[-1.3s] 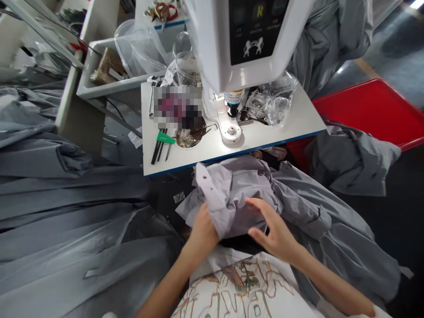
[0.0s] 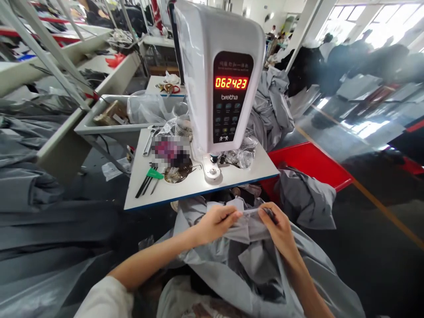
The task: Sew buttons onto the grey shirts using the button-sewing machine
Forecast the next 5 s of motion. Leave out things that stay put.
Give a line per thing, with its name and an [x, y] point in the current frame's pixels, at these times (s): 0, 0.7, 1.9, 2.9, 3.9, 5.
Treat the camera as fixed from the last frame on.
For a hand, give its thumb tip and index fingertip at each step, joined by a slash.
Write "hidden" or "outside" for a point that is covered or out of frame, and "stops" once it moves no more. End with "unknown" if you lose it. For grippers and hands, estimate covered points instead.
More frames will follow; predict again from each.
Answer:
grey shirt: [235, 252] [213, 213] [215, 215] [222, 220] stops
left hand: [241, 214]/[228, 225] [205, 169]/[194, 179] [209, 172]/[212, 170] [212, 174]/[210, 170] stops
right hand: [259, 210]/[259, 214] [216, 164]/[216, 166] [228, 174]/[223, 173] [244, 160]/[242, 161] stops

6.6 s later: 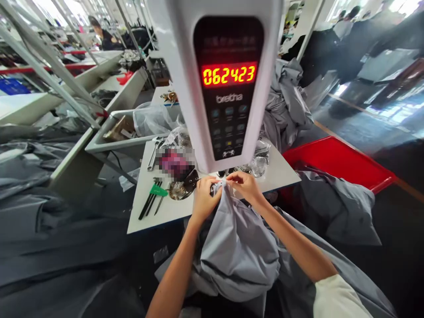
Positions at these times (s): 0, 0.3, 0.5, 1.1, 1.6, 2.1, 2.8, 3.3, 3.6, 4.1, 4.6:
grey shirt: [237, 243] [232, 241] [231, 243] [229, 240] [228, 242] [231, 241] [231, 240] [232, 241] stops
right hand: [227, 181]/[226, 181] [221, 182]/[222, 181] [220, 181]/[222, 181] [220, 182]/[221, 182] [227, 195]/[216, 195] [237, 191]/[229, 192] [220, 183]/[220, 181] [223, 183]/[221, 180] [225, 181]/[222, 179] [223, 182]/[221, 182] [237, 160]/[239, 161]

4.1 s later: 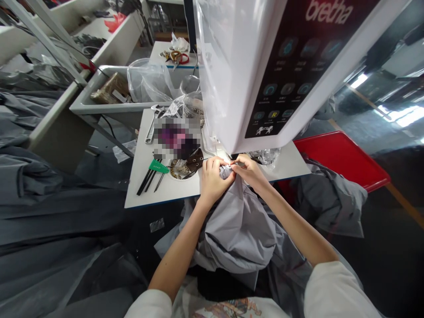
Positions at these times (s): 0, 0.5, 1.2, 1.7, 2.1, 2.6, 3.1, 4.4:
right hand: [233, 166]/[230, 166] [248, 144]/[250, 145] [255, 144]/[253, 147] [242, 158]/[243, 155] [234, 165]/[232, 163] [234, 169]/[227, 169] [233, 176]/[225, 176] [238, 166]/[238, 167]

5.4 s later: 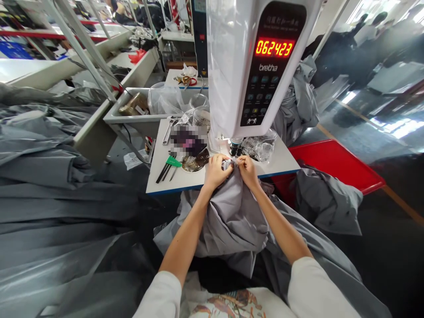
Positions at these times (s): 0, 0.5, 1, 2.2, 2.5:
grey shirt: [233, 214] [235, 212] [235, 205] [245, 204] [245, 207]
left hand: [230, 165]/[229, 161] [231, 163]/[228, 159] [225, 157]/[226, 161] [230, 171]/[226, 185] [243, 185]/[236, 189]
right hand: [238, 160]/[238, 161] [239, 158]/[239, 160] [239, 151]/[237, 155] [259, 190]/[252, 186] [266, 191]/[256, 185]

